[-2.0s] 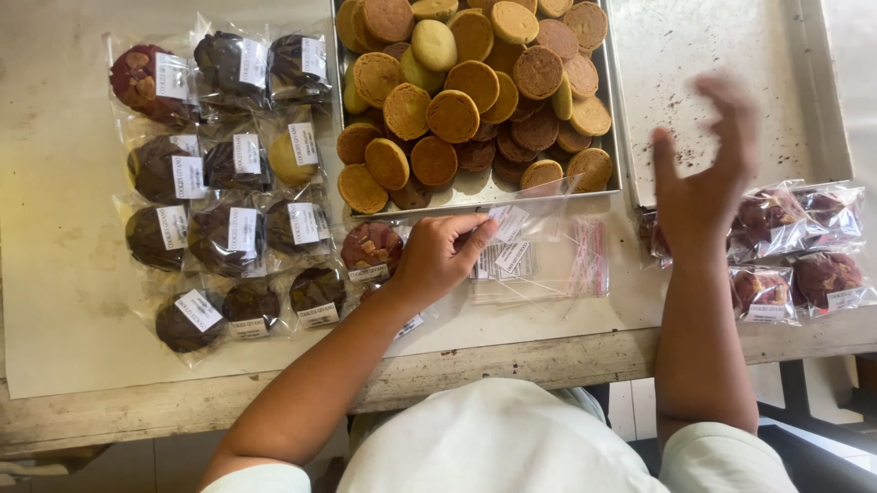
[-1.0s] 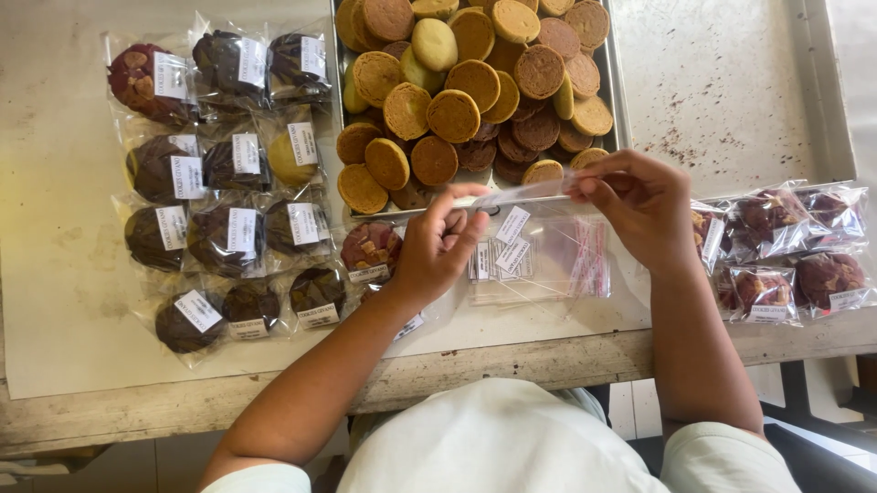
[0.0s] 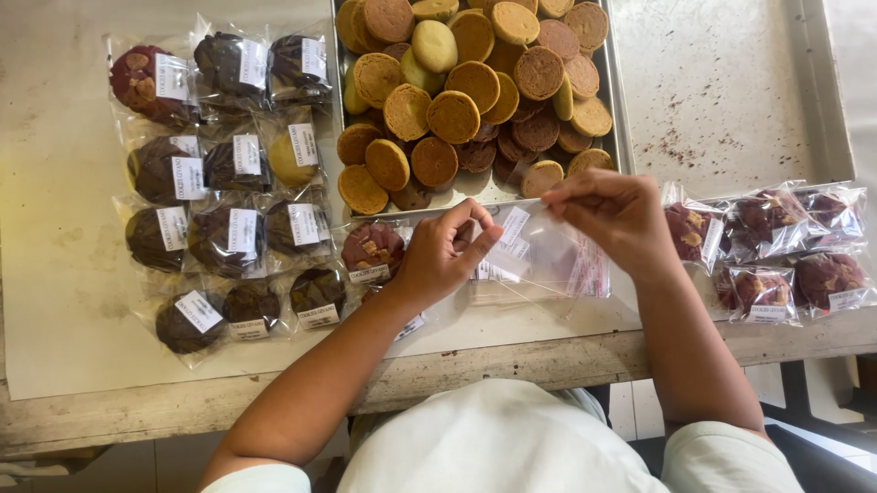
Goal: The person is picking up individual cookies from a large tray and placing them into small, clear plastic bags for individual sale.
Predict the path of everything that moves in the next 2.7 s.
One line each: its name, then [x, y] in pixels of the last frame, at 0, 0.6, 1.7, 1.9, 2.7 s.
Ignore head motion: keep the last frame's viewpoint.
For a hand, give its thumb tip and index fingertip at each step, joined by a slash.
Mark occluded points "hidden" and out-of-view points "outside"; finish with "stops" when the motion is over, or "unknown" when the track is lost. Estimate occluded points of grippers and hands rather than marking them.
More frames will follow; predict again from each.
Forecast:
clear plastic bag with white label: [528, 244] [525, 209] [526, 264] [533, 224] [527, 230]
left hand: [499, 235]/[491, 235] [490, 221]/[486, 231] [495, 229]/[483, 245] [498, 234]/[489, 248] [502, 236]/[496, 204]
right hand: [561, 211]/[553, 204] [565, 201]/[553, 190] [557, 249]/[531, 249] [563, 227]/[534, 220] [557, 231]/[519, 212]

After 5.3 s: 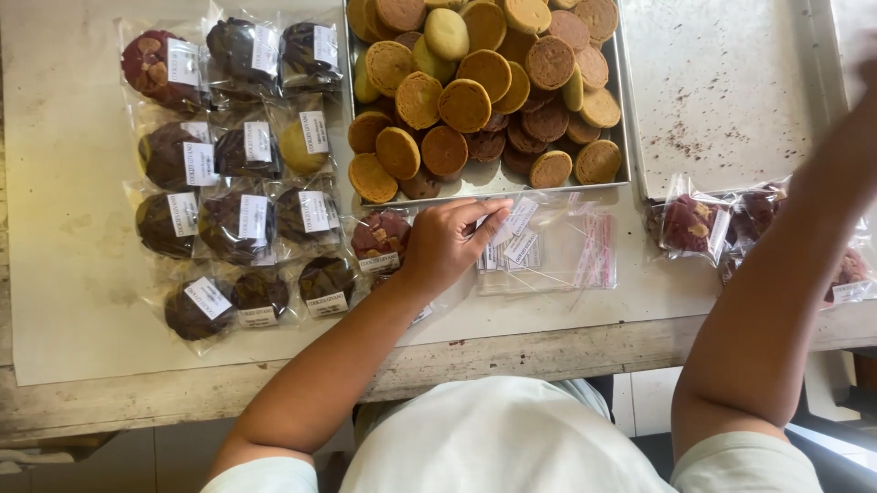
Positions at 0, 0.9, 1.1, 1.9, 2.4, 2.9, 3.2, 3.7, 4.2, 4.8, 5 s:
clear plastic bag with white label: [537, 212] [537, 206] [538, 208] [540, 207] [539, 207] [540, 197] [537, 197] [539, 201] [534, 201] [532, 190] [531, 177]
round yellow-green cookie: [599, 108] [606, 101] [618, 104] [645, 100] [628, 104] [599, 151] [573, 183] [547, 194] [538, 198] [535, 185] [555, 168]
left hand: [506, 217]/[509, 201] [504, 210]/[513, 205] [506, 218]/[508, 205] [507, 219]/[510, 204] [508, 219]/[510, 206] [501, 212]/[502, 197] [498, 210]/[497, 192] [498, 210]/[509, 194] [491, 206]/[502, 186] [495, 210]/[493, 175] [499, 204]/[473, 173]
right hand: [865, 65]/[852, 76] [618, 107]/[618, 103] [646, 110]/[633, 106] [669, 95]/[624, 98] [629, 120]/[637, 83] [591, 165]/[599, 138] [579, 195]/[576, 169] [559, 197]/[557, 169] [545, 206]/[548, 180] [542, 187]/[548, 162] [566, 173]/[574, 148]

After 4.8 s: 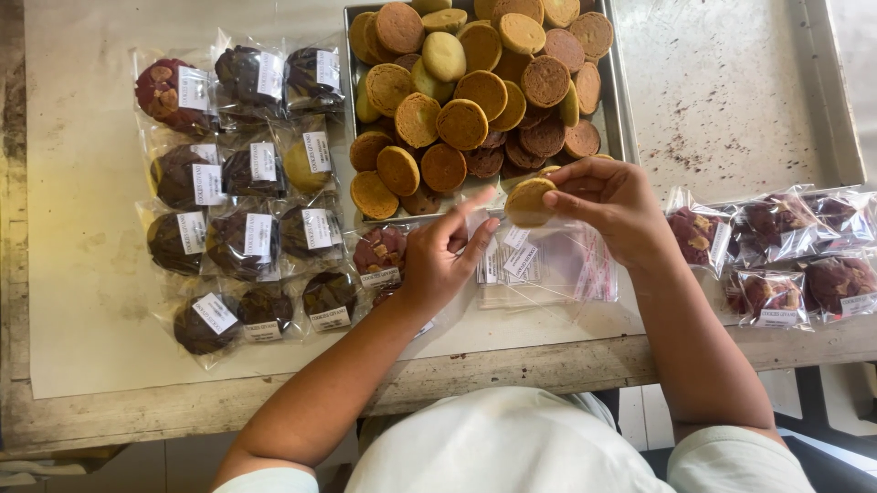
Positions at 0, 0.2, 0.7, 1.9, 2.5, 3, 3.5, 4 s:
clear plastic bag with white label: [529, 205] [528, 192] [532, 201] [517, 215] [520, 228] [518, 221] [517, 214] [521, 206]
round yellow-green cookie: [532, 201] [551, 184] [557, 190] [524, 215] [516, 217] [509, 219] [506, 218] [503, 216]
left hand: [492, 226]/[490, 191] [496, 220]/[471, 189] [491, 230]/[480, 242] [478, 215]/[463, 260] [485, 226]/[473, 266] [516, 241]/[489, 272] [509, 232]/[480, 257] [501, 230]/[475, 255]
right hand: [539, 202]/[545, 178] [563, 188]/[570, 164] [573, 195]/[581, 171] [533, 209]/[540, 185] [518, 212]/[527, 191] [512, 214]/[524, 199] [554, 173]/[523, 181] [600, 150]/[593, 164]

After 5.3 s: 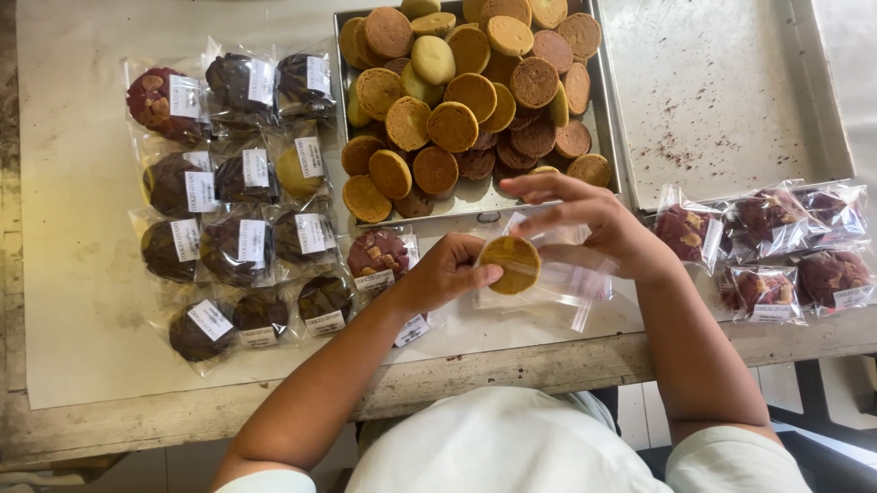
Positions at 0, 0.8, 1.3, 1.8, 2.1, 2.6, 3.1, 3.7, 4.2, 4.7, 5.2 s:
clear plastic bag with white label: [537, 271] [529, 208] [530, 210] [527, 210] [528, 209] [515, 227] [509, 220] [519, 234] [517, 237] [513, 241] [537, 223]
round yellow-green cookie: [510, 264] [520, 220] [519, 221] [517, 221] [518, 221] [509, 241] [508, 231] [514, 239] [514, 241] [512, 243] [536, 221]
left hand: [497, 272]/[498, 284] [501, 255]/[489, 281] [506, 261]/[486, 275] [508, 252]/[494, 279] [511, 254]/[495, 269] [494, 239]/[471, 261] [494, 237]/[481, 263] [492, 238]/[474, 280] [489, 241]/[471, 282] [492, 244]/[476, 283] [482, 230]/[464, 266]
right hand: [532, 256]/[514, 237] [535, 205]/[535, 197] [534, 208]/[534, 198] [533, 206]/[534, 193] [533, 205]/[534, 193] [520, 208]/[519, 214] [522, 198]/[519, 186] [541, 235]/[539, 217] [527, 254]/[528, 228] [510, 252]/[516, 232] [540, 243]/[535, 231]

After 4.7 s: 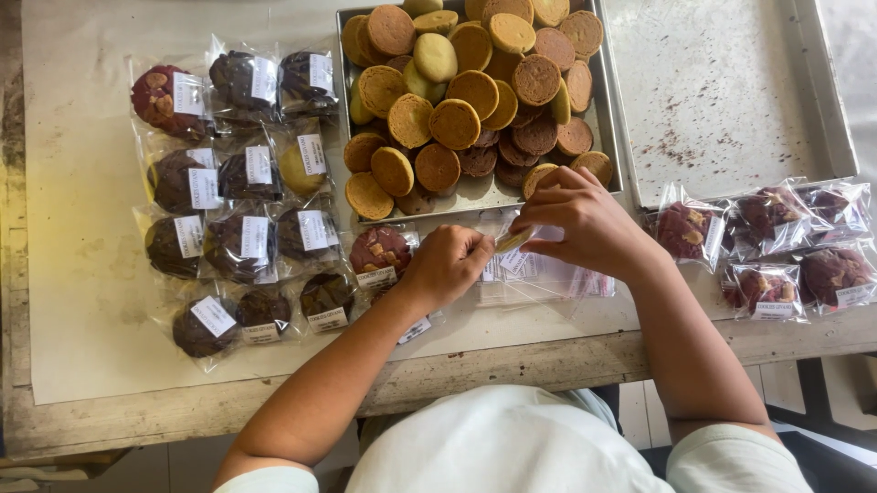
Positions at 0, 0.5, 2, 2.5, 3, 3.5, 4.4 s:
clear plastic bag with white label: [515, 238] [539, 220] [500, 217] [505, 218] [504, 218] [366, 142] [297, 160]
round yellow-green cookie: [514, 241] [538, 219] [495, 220] [500, 220] [501, 221] [357, 143] [292, 163]
left hand: [494, 242]/[477, 281] [484, 227]/[466, 263] [502, 244]/[473, 275] [508, 246]/[472, 280] [514, 247]/[476, 280] [518, 272]/[487, 276] [505, 246]/[479, 256]
right hand: [512, 250]/[518, 230] [542, 241]/[537, 229] [524, 197]/[528, 196] [530, 190]/[526, 177] [512, 210]/[516, 202] [356, 93]/[352, 95] [509, 164]/[525, 174]

